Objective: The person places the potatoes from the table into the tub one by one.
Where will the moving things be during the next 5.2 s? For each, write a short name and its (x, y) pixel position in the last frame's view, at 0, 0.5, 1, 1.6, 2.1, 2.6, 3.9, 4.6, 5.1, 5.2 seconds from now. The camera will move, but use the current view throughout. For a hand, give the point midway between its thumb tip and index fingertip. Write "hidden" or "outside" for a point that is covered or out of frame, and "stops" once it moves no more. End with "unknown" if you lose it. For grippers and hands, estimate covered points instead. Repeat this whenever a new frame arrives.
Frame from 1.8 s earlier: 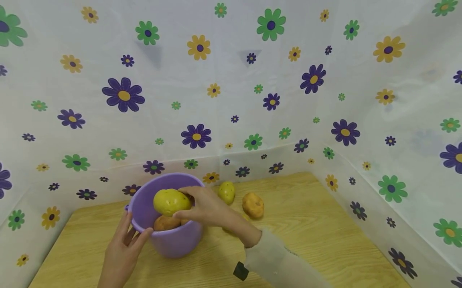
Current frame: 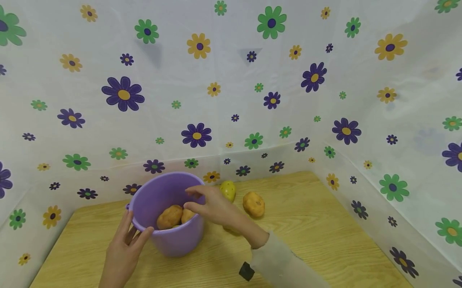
right hand: (188, 198) (206, 186) (229, 179) (254, 175) (265, 175) (262, 187) (259, 200) stops

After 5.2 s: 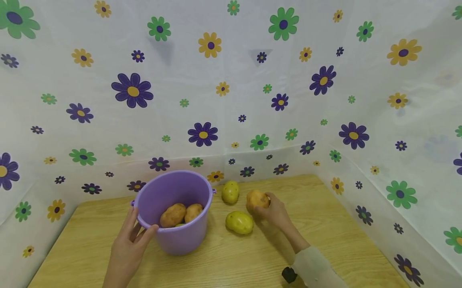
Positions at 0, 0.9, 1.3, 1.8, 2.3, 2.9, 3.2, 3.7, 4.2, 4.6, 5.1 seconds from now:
round orange-brown potato: (258, 201) (260, 173) (259, 167) (244, 166) (220, 169) (190, 179) (176, 188) (163, 201) (163, 214) (165, 219) (164, 218)
right hand: (261, 199) (264, 173) (262, 166) (246, 166) (223, 168) (195, 178) (183, 187) (171, 195) (172, 200) (174, 198) (186, 191)

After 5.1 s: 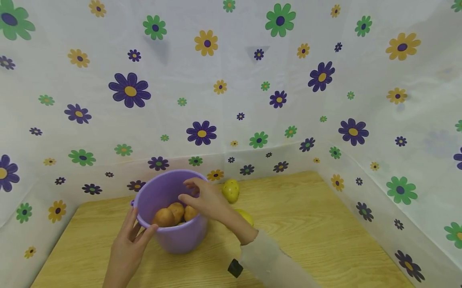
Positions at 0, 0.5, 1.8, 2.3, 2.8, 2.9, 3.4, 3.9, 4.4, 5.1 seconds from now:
right hand: (184, 190) (199, 182) (248, 177) (252, 185) (249, 203) (249, 205) (245, 215) (244, 219) stops

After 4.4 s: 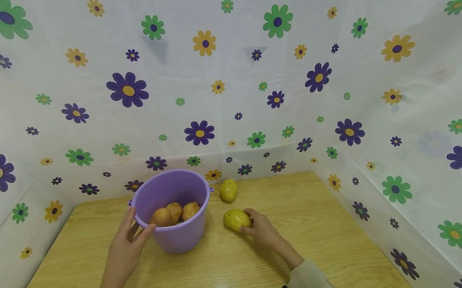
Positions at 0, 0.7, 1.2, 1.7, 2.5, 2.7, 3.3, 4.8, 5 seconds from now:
large oval yellow-green potato: (237, 220) (235, 220) (234, 219) (236, 217) (239, 208) (240, 205) (243, 193) (236, 172) (233, 172)
right hand: (242, 218) (240, 218) (240, 215) (242, 213) (245, 205) (246, 202) (248, 192) (241, 172) (238, 171)

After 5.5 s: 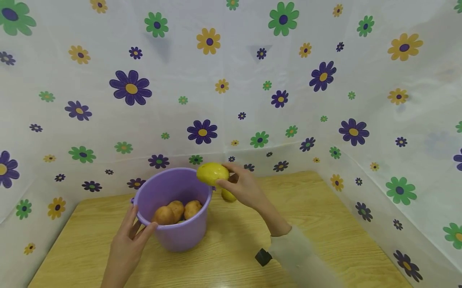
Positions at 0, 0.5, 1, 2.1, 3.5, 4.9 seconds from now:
large oval yellow-green potato: (212, 174) (191, 177) (180, 180) (175, 198) stops
right hand: (220, 173) (198, 175) (187, 177) (196, 175) (233, 172) (234, 189)

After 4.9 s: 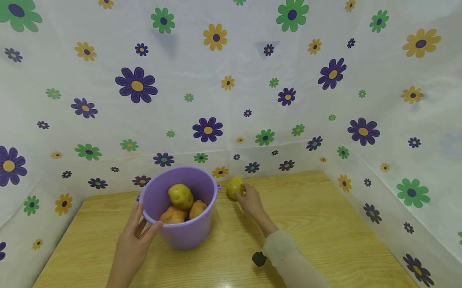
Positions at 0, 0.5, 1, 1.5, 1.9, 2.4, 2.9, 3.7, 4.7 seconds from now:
smaller yellow-green potato: (235, 189) (235, 188) (233, 187) (233, 187) (233, 187) (236, 186) (241, 181) (244, 172) (237, 162)
right hand: (239, 188) (239, 187) (236, 186) (236, 185) (236, 186) (239, 185) (243, 180) (246, 172) (239, 164)

